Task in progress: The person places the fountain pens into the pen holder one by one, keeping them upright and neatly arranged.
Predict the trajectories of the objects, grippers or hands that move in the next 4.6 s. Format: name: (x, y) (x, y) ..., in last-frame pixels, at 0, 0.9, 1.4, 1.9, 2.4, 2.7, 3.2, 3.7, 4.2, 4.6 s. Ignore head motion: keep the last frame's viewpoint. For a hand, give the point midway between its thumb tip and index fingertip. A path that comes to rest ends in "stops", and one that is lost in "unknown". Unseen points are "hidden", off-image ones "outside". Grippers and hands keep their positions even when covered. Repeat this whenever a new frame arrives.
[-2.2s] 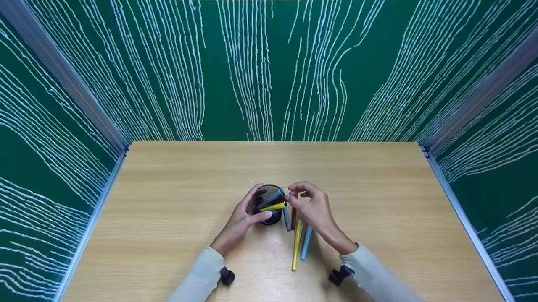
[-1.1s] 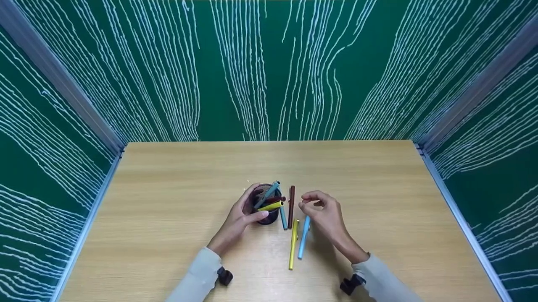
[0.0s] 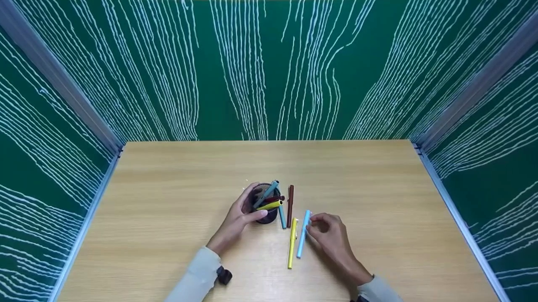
light blue fountain pen: (303, 234) (306, 234) (313, 232) (316, 226) (318, 225) (321, 219) (324, 213) (325, 210) (324, 202) (322, 196)
right hand: (319, 222) (317, 221) (322, 221) (324, 223) (325, 221) (329, 215) (333, 209) (334, 203) (335, 194) (333, 187)

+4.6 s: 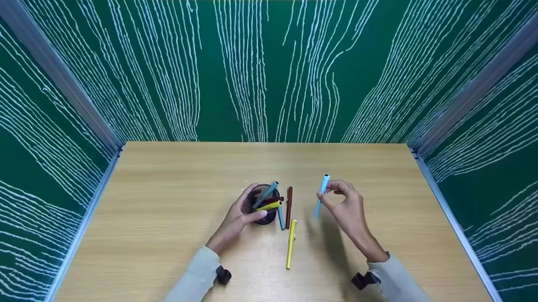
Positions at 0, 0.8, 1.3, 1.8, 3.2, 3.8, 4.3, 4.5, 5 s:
light blue fountain pen: (321, 196) (310, 188) (303, 182) (291, 181) (270, 198) stops
right hand: (331, 189) (324, 182) (316, 177) (304, 176) (289, 190) (290, 190) (297, 191) (299, 192) (304, 202)

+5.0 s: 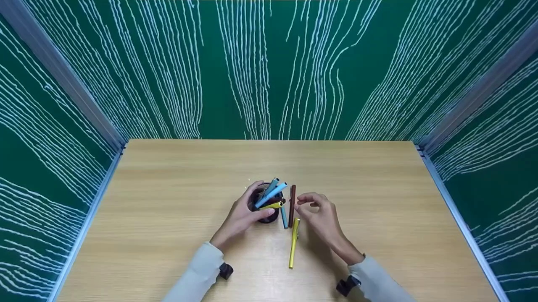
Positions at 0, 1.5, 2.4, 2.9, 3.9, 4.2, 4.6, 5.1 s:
yellow fountain pen: (294, 242) (293, 243) (309, 235) (310, 235) (318, 230) (327, 221) (335, 217) (330, 204)
right hand: (307, 201) (304, 230) (318, 232) (319, 235) (326, 229) (335, 221) (344, 212) (341, 201)

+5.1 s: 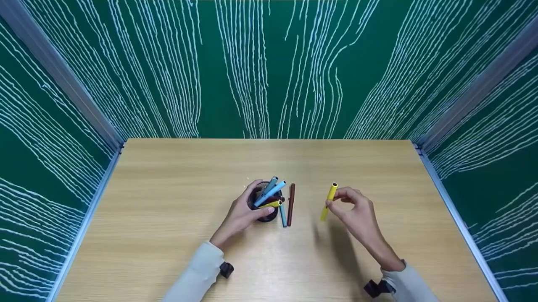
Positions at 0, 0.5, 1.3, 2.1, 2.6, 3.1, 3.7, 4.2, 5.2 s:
yellow fountain pen: (329, 202) (319, 192) (303, 182) (290, 182) (283, 190) (280, 192) (269, 198) stops
right hand: (340, 199) (331, 189) (316, 178) (303, 181) (296, 188) (294, 191) (301, 183) (304, 188) (305, 196)

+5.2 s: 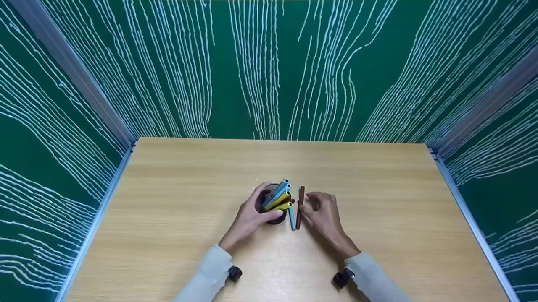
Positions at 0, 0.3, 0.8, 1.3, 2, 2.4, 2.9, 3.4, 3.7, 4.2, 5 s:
reddish-brown fountain pen: (300, 207) (300, 207) (303, 201) (311, 203) (323, 216) (329, 218) (335, 214) (348, 207) (348, 201) (338, 198) (314, 188)
right hand: (315, 200) (312, 196) (311, 196) (321, 203) (331, 215) (336, 218) (343, 215) (354, 202) (358, 196) (351, 192) (331, 185)

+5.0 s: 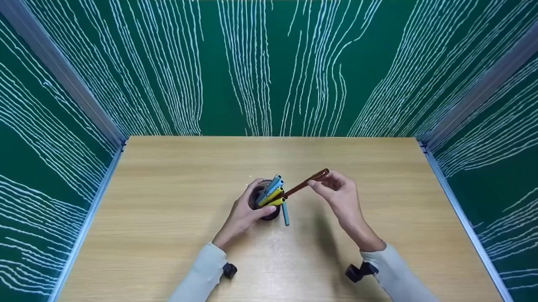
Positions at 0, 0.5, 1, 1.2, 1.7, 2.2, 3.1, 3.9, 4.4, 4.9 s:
reddish-brown fountain pen: (306, 183) (292, 182) (282, 181) (278, 183) (277, 184) (265, 191) stops
right hand: (323, 179) (308, 179) (297, 178) (293, 179) (294, 178) (294, 178) (307, 192) (301, 201) (296, 200) (296, 200)

